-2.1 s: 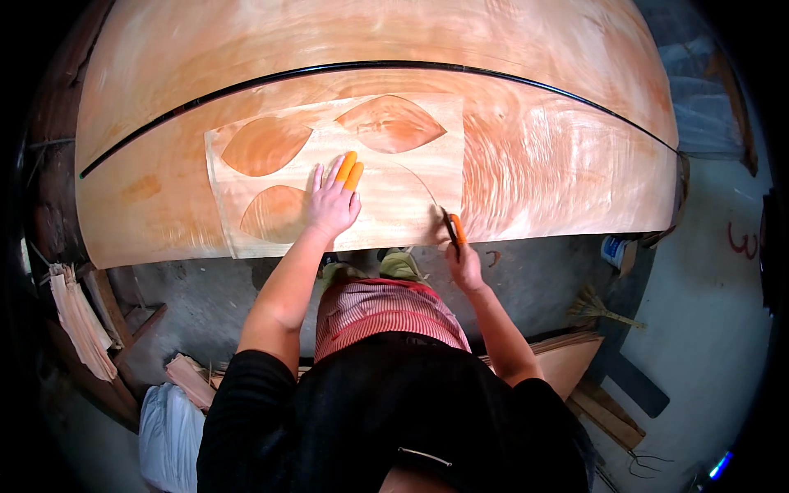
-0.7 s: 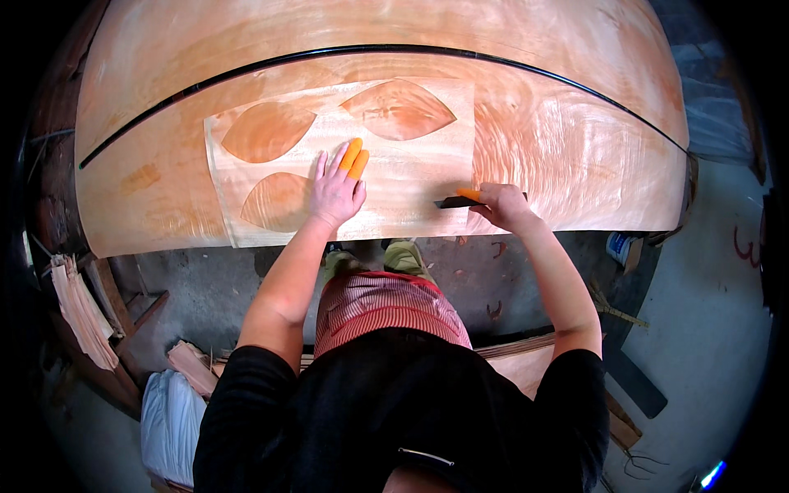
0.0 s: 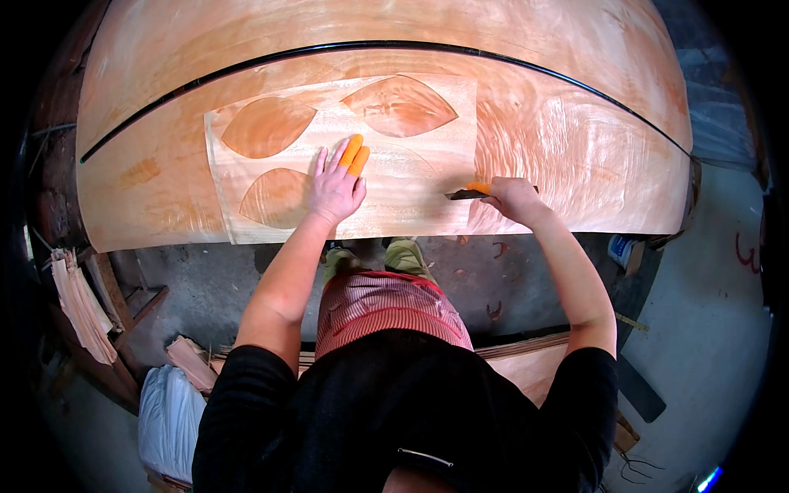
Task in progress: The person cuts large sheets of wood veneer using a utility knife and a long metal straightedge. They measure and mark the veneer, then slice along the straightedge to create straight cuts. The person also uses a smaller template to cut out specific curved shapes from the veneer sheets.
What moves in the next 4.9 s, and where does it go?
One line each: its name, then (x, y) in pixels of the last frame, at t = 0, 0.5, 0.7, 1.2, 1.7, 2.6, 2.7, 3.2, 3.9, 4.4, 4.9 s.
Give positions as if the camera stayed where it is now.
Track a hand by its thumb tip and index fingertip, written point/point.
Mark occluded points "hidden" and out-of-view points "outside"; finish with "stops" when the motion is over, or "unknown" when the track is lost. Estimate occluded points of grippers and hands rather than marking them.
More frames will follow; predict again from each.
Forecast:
black utility knife: (475, 194) (479, 197) (508, 180) (497, 173) (295, 304) (496, 263) (515, 258) (757, 265) hidden (664, 223) (516, 249)
small veneer sheet with leaf-shaped cutouts: (341, 157) (341, 157) (341, 157) (343, 158) (288, 192) (424, 234) (448, 229) (462, 199) (462, 199) (462, 199) hidden
strip of white tape: hidden hidden hidden hidden hidden hidden hidden hidden (760, 215) (641, 232) (492, 250)
right hand: (486, 202)/(489, 193) (493, 204)/(494, 197) (499, 189)/(499, 185) (475, 192)/(482, 195) (327, 305)/(320, 286) (487, 269)/(495, 264) (507, 269)/(515, 261) (751, 259)/(752, 247) unknown

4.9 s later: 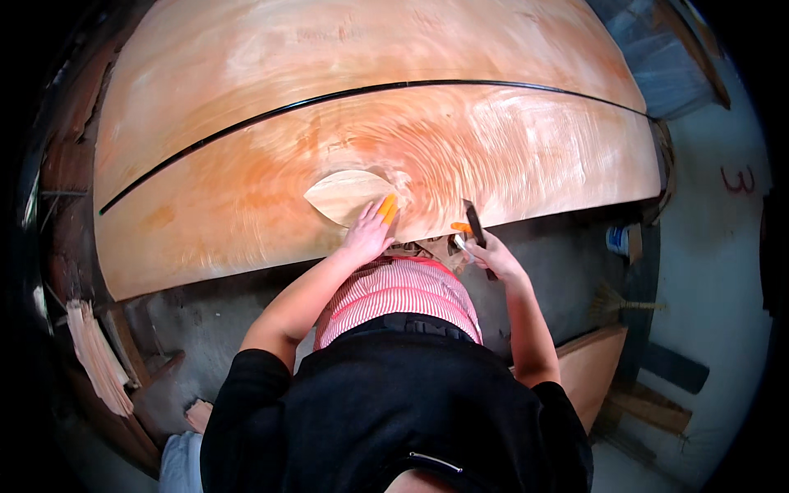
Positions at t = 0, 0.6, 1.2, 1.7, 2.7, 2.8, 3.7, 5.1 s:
black utility knife: (477, 232) (415, 197) (424, 224) (468, 229) (425, 231) (425, 231) (437, 231) (428, 222)
leaf-shaped veneer patch: (353, 198) (352, 200) (352, 204) (354, 200) (363, 208) (359, 215) (359, 211) (353, 202)
strip of white tape: (461, 244) (411, 231) (410, 229) (457, 241) (415, 242) (413, 239) (425, 238) (413, 227)
left hand: (392, 239)/(392, 207) (396, 237)/(395, 205) (398, 243)/(405, 214) (390, 239)/(389, 220) (346, 228)/(344, 228) (336, 233)/(337, 233) (350, 252)/(354, 254) (345, 239)/(327, 207)
right hand: (467, 245)/(466, 244) (409, 209)/(416, 205) (417, 238)/(424, 237) (457, 237)/(459, 246) (416, 243)/(413, 245) (415, 242)/(413, 245) (427, 239)/(431, 245) (416, 230)/(420, 238)

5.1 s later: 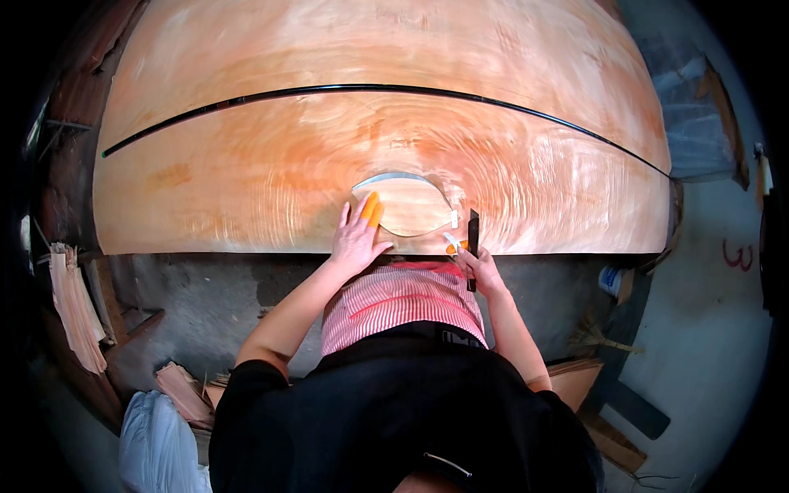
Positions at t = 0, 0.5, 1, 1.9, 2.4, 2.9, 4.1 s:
black utility knife: (473, 243) (457, 217) (447, 198) (445, 183) (448, 185) (428, 183) (432, 234)
strip of white tape: (452, 242) (438, 220) (426, 196) (426, 173) (427, 176) (410, 179) (422, 238)
left hand: (388, 242)/(377, 205) (393, 240)/(381, 202) (392, 238)/(381, 203) (406, 225)/(401, 192) unknown
right hand: (461, 249)/(462, 257) (445, 226)/(447, 234) (434, 206)/(430, 210) (431, 186)/(428, 192) (434, 188)/(428, 192) (415, 190)/(418, 198) (423, 248)/(422, 251)

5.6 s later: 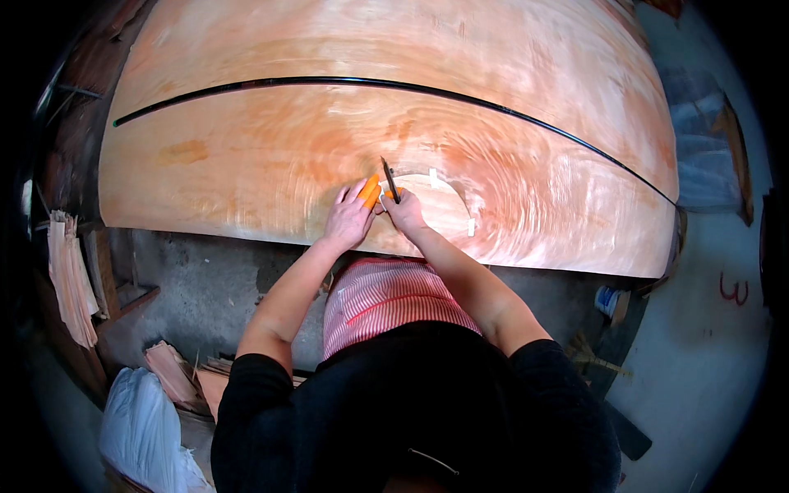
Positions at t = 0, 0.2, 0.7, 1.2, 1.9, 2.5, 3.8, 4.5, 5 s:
black utility knife: (391, 182) (394, 194) (482, 216) (476, 214) (476, 216) (490, 210) (523, 254) (503, 240) (341, 143)
strip of white tape: (383, 197) (382, 200) (378, 195) (378, 195) (378, 195) (378, 195) (383, 186) (398, 187) hidden
long black rod: (407, 86) (407, 86) (407, 86) (407, 86) (407, 86) (407, 86) (407, 86) (407, 86) (324, 150)
large wood veneer sheet: (404, 99) (404, 99) (404, 99) (404, 99) (404, 99) (404, 99) (401, 78) (360, 60) (360, 49)
left hand: (373, 214)/(374, 189) (374, 218)/(376, 191) (415, 259)/(424, 229) (438, 257)/(445, 224) (440, 259)/(453, 230) unknown
right hand: (382, 197)/(385, 198) (385, 209)/(393, 218) (468, 227)/(479, 233) (467, 225)/(479, 228) (469, 225)/(480, 225) (479, 211)/(478, 219) (514, 249)/(510, 249) (488, 243)/(492, 235) (327, 142)/(331, 140)

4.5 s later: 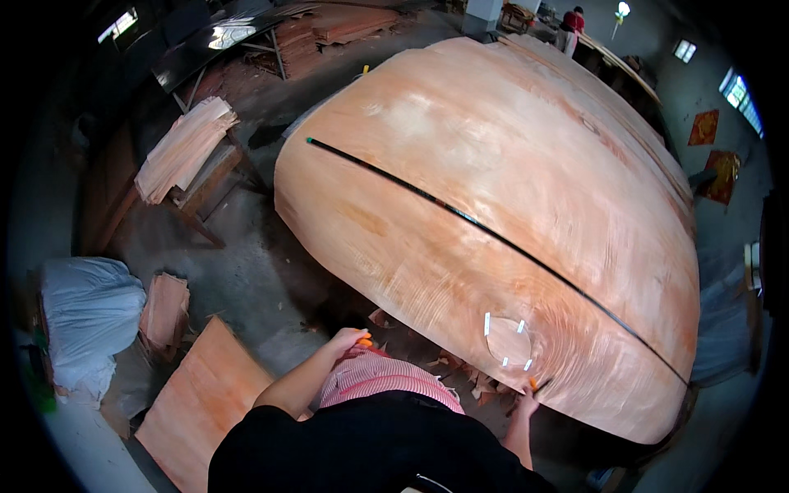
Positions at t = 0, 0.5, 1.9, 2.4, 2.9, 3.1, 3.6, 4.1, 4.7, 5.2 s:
black utility knife: (536, 391) (477, 273) (354, 135) (334, 144) (330, 144) (334, 141) (376, 65) (406, 57) (318, 152) (332, 114)
long black rod: (496, 235) (445, 261) (346, 91) (357, 80) (393, 68) (403, 59) (427, 51) (426, 53) (352, 75) (344, 60)
large wood veneer sheet: (499, 228) (501, 220) (501, 220) (501, 220) (501, 220) (501, 220) (501, 220) (440, 49) (448, 143) (428, 91)
left hand: (366, 330)/(369, 336) (274, 308)/(278, 312) (263, 112)/(266, 109) (263, 97)/(265, 96) (298, 74)/(301, 73) (330, 71)/(335, 72) (345, 73)/(352, 79) (340, 70)/(343, 79) (339, 95)/(340, 98) (337, 86)/(340, 92)
right hand: (525, 388)/(529, 385) (469, 266)/(470, 267) (352, 138)/(357, 131) (332, 147)/(345, 144) (328, 147)/(342, 146) (329, 143)/(340, 143) (378, 68)/(388, 63) (410, 55)/(418, 57) (328, 151)/(333, 152) (334, 110)/(340, 113)

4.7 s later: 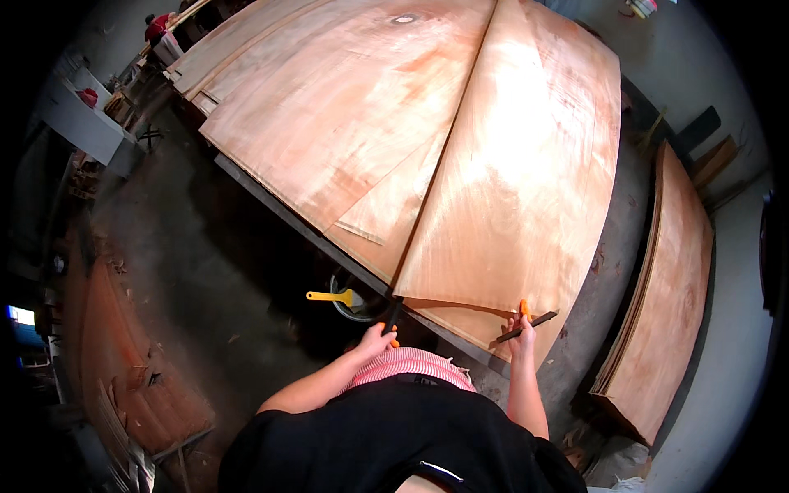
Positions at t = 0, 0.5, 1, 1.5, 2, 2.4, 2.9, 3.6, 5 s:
black utility knife: (528, 325) (498, 320) (512, 306) (599, 370) (636, 427) (660, 433) (669, 442) (676, 435) (656, 435)
leaf-shaped veneer patch: hidden hidden hidden hidden hidden (696, 242) (709, 296) (712, 327) (684, 304)
long black rod: (394, 311) (428, 317) (484, 355) (570, 399) (607, 451) (640, 453) (653, 458) (663, 451) (647, 448)
large wood veneer sheet: (524, 166) (541, 166) (570, 173) (633, 247) (669, 293) (681, 311) (689, 350) (698, 366) (655, 365)
left hand: (395, 334)/(395, 331) (437, 330)/(436, 323) (421, 367)/(424, 356) (499, 371)/(496, 364) (551, 368)/(539, 380) (585, 358)/(572, 369) (599, 371)/(599, 373) (640, 393)/(639, 394) (610, 404)/(607, 404)
right hand: (525, 314)/(521, 309) (488, 320)/(484, 311) (487, 310)/(487, 316) (589, 367)/(583, 368) (626, 425)/(623, 424) (652, 432)/(652, 430) (665, 440)/(663, 441) (672, 436)/(670, 439) (653, 434)/(655, 434)

